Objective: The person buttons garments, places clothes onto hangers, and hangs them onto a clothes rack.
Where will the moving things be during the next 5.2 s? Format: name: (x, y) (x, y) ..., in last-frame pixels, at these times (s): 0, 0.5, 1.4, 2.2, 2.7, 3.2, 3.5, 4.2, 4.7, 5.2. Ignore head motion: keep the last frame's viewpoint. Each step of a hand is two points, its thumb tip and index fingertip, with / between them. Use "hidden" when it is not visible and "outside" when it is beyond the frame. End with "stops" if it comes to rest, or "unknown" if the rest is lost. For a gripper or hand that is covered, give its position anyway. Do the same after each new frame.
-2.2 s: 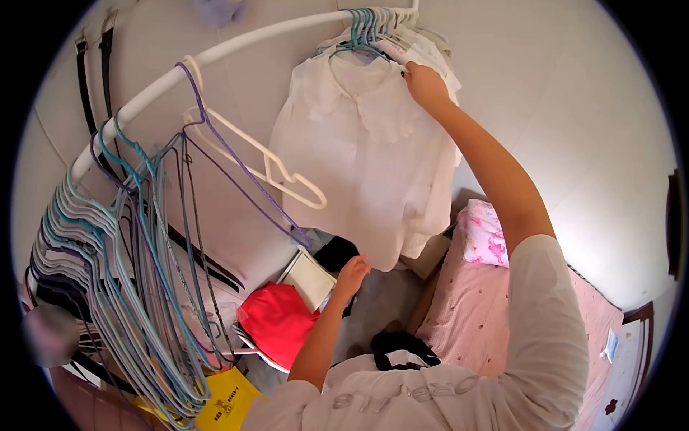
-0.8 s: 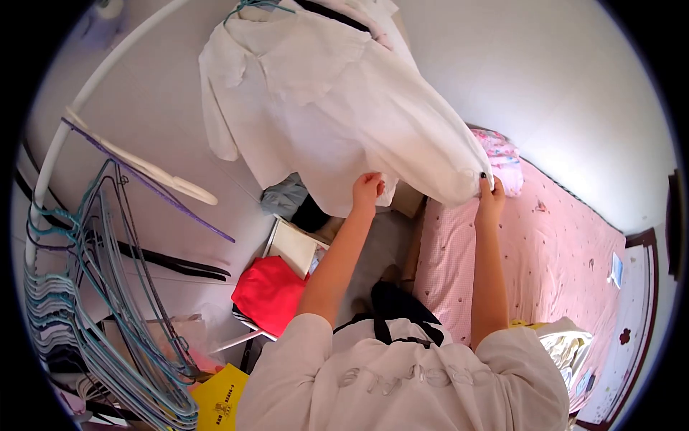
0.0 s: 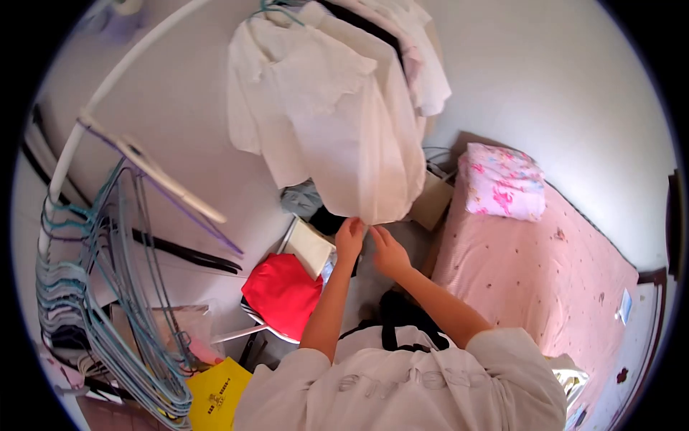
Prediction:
cream short-sleeved top: hidden hidden (553, 409) (559, 411) outside (535, 419) (525, 402) (514, 347) (498, 310) (484, 311)
left hand: (362, 224)/(357, 218) (394, 301)/(394, 298) (474, 375)/(482, 370) (486, 402)/(506, 403) (518, 399)/(543, 367) (513, 389)/(515, 390) (503, 361)/(510, 364) (503, 300)/(513, 294) (505, 288)/(513, 283) (479, 278)/(493, 272)
right hand: (377, 254)/(373, 231) (430, 310)/(442, 291) (505, 411)/(523, 410) (537, 414)/(542, 412) (538, 430)/(546, 428) (478, 395)/(489, 390) (512, 416)/(530, 415) (530, 349)/(543, 344) (452, 325)/(493, 313) (446, 318)/(476, 309)

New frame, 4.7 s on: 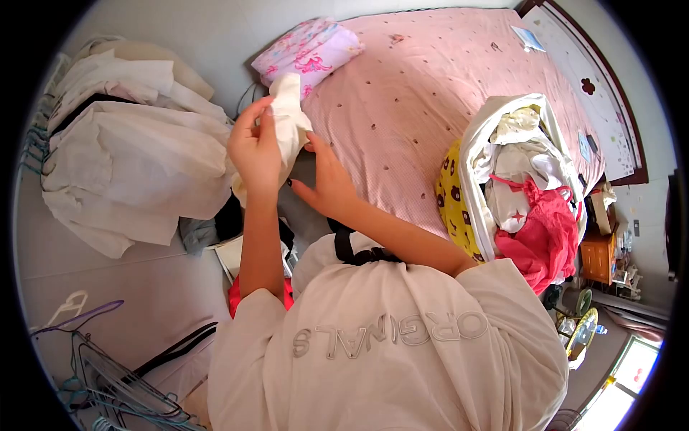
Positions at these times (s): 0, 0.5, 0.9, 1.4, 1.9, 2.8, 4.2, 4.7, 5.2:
cream short-sleeved top: (285, 129) (297, 143) (316, 164) (341, 190) (263, 179) (234, 238) (214, 272) (230, 258) (194, 253)
cream plastic hanger: (68, 308) (68, 308) (68, 308) (68, 308) (68, 308) (68, 308) (40, 293) (177, 202) (234, 216)
left hand: (268, 110)/(269, 99) (242, 133)/(246, 115) (300, 154)/(294, 132) (309, 160)/(309, 149) (205, 176)/(203, 181) (188, 255)/(190, 251) (189, 260)/(188, 259) (191, 250)/(192, 252) (162, 242)/(161, 243)
right hand: (296, 184)/(310, 135) (302, 185)/(310, 150) (329, 147)/(327, 137) (342, 168)/(326, 146) (344, 139)/(341, 135) (234, 185)/(229, 184) (54, 275)/(58, 269) (254, 158)/(254, 156) (317, 168)/(316, 168)

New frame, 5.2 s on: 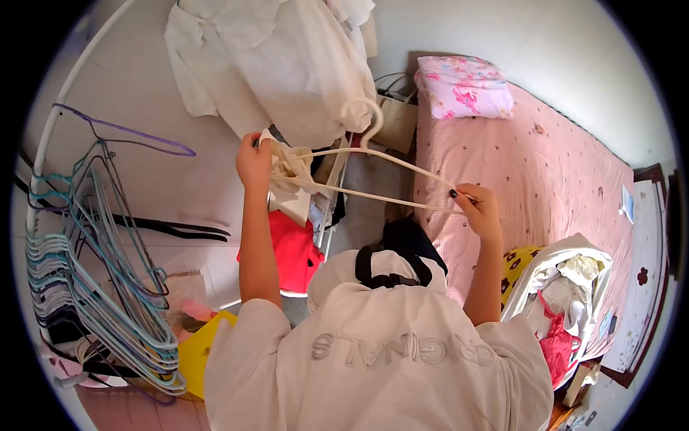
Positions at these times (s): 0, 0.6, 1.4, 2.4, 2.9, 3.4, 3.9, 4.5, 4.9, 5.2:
cream short-sleeved top: (289, 170) (349, 189) (314, 186) (356, 177) (350, 160) (369, 159) (347, 170) (346, 154) (335, 159) (330, 162)
cream plastic hanger: (361, 172) (346, 170) (277, 171) (352, 143) (379, 105) (371, 120) (332, 129) (304, 120) (289, 117) (313, 120)
left hand: (266, 137)/(261, 137) (320, 147)/(318, 131) (267, 177)/(264, 168) (282, 169)/(276, 161) (240, 174)/(226, 161) (304, 132)/(289, 135) (297, 134)/(284, 141) (264, 130)/(261, 134) (252, 130)/(249, 133) (271, 125)/(264, 128)
right hand: (456, 194)/(453, 192) (428, 194)/(422, 195) (403, 143)/(405, 140) (419, 141)/(418, 133) (467, 119)/(468, 112) (443, 123)/(449, 117) (428, 124)/(430, 114) (437, 140)/(439, 131) (456, 137)/(462, 112) (387, 128)/(390, 119)

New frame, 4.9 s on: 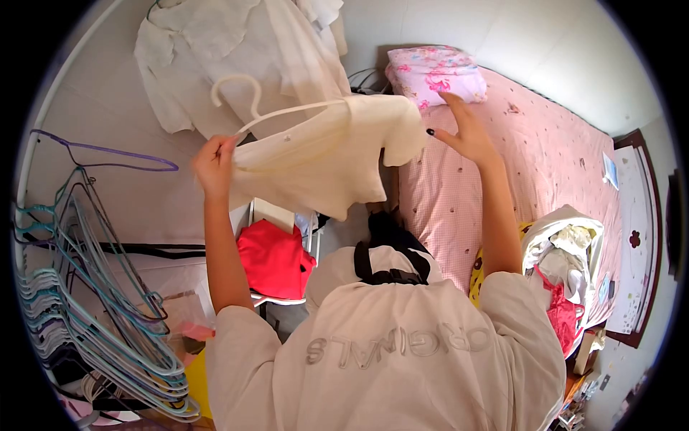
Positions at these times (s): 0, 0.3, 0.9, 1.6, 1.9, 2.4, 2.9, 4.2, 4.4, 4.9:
cream short-sleeved top: (318, 159) (313, 163) (293, 167) (211, 59) (192, 41) (196, 43) (206, 43) stops
cream plastic hanger: (269, 121) (295, 121) (256, 130) (144, 10) (126, 9) outside outside hidden hidden hidden
white dotted top with black trim: (574, 235) (574, 235) (574, 235) hidden hidden hidden hidden (582, 242) (588, 240) (566, 255)
left hand: (233, 137)/(230, 141) (251, 130)/(244, 134) (202, 163)/(202, 171) (233, 172)/(234, 168) (261, 172)/(265, 169) (262, 168)/(266, 165) (302, 193)/(307, 193) (472, 238)/(473, 238) (469, 224)/(470, 224) (540, 228)/(541, 235)
right hand: (438, 123)/(442, 99) (370, 121)/(371, 112) (349, 121)/(351, 119) outside outside outside (268, 53)/(263, 24) (564, 241)/(564, 248) (578, 241)/(574, 245) (523, 249)/(526, 248)

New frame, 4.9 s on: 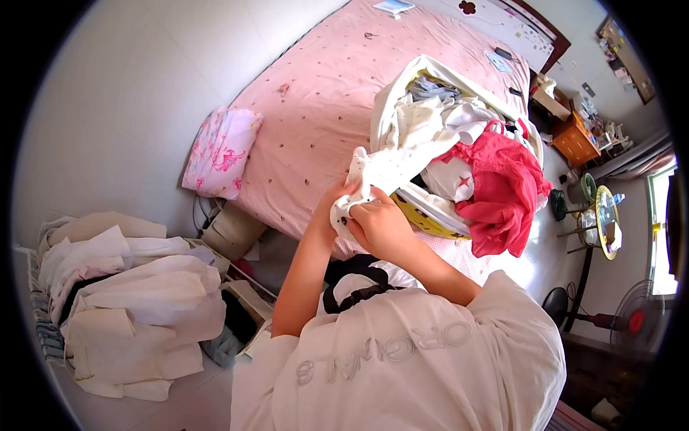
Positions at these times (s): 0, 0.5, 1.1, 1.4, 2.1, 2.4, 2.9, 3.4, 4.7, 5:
white dotted top with black trim: (393, 162) (339, 209) (293, 279) (276, 309) (221, 376) (232, 349) (221, 357) (196, 383) (201, 401) (212, 426)
left hand: (352, 178)/(366, 172) (307, 266)/(315, 244) (252, 292)/(245, 282) (276, 306)/(269, 295) (262, 298)/(248, 270) (251, 303)/(246, 294) (235, 345)/(228, 329) (204, 322)/(163, 317) (249, 391)/(237, 386) (251, 394)/(253, 395)
right hand: (354, 222)/(355, 217) (370, 205)/(354, 210) (320, 237)/(318, 239) (313, 245)/(316, 237) (267, 291)/(254, 288) (291, 270)/(278, 265) (278, 246)/(270, 247) (202, 316)/(185, 329) (200, 347)/(191, 347) (205, 339)/(199, 338)

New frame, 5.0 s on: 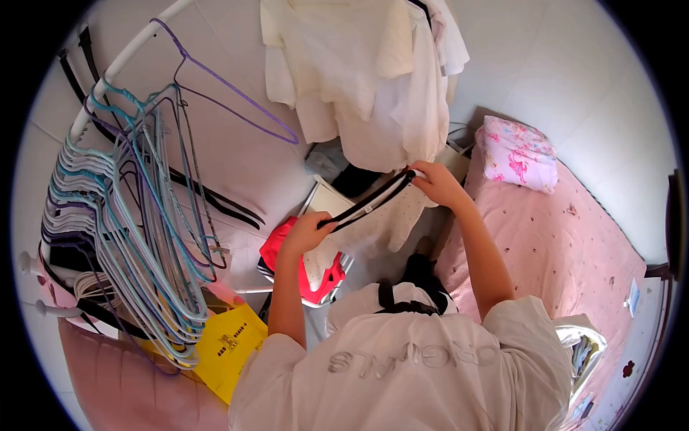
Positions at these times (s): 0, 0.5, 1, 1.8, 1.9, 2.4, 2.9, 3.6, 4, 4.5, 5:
white dotted top with black trim: (371, 221) (384, 219) (344, 233) (330, 211) (331, 208) (342, 208) (373, 218) (354, 218) (385, 221) (407, 215) (411, 204)
purple wire hanger: (226, 97) (226, 97) (219, 70) (418, 196) (415, 197) (415, 196) (393, 202) (349, 176) (352, 190) (383, 181) (398, 160)
left hand: (334, 225)/(329, 226) (347, 208)/(343, 208) (328, 217)/(335, 207) (310, 182)/(318, 171) (306, 186)/(316, 170) (304, 186)/(323, 162) (363, 189)/(369, 174) (328, 183)/(327, 174) (332, 197)/(330, 188) (368, 191)/(366, 184) (341, 179)/(337, 176)
right hand: (414, 181)/(411, 172) (398, 166)/(404, 132) (271, 90)/(268, 101) (478, 231)/(473, 236) (474, 233)/(469, 238) (487, 229)/(484, 229) (456, 234)/(448, 233) (407, 213)/(409, 205) (462, 198)/(460, 191) (467, 188)/(470, 166) (467, 185)/(468, 180)

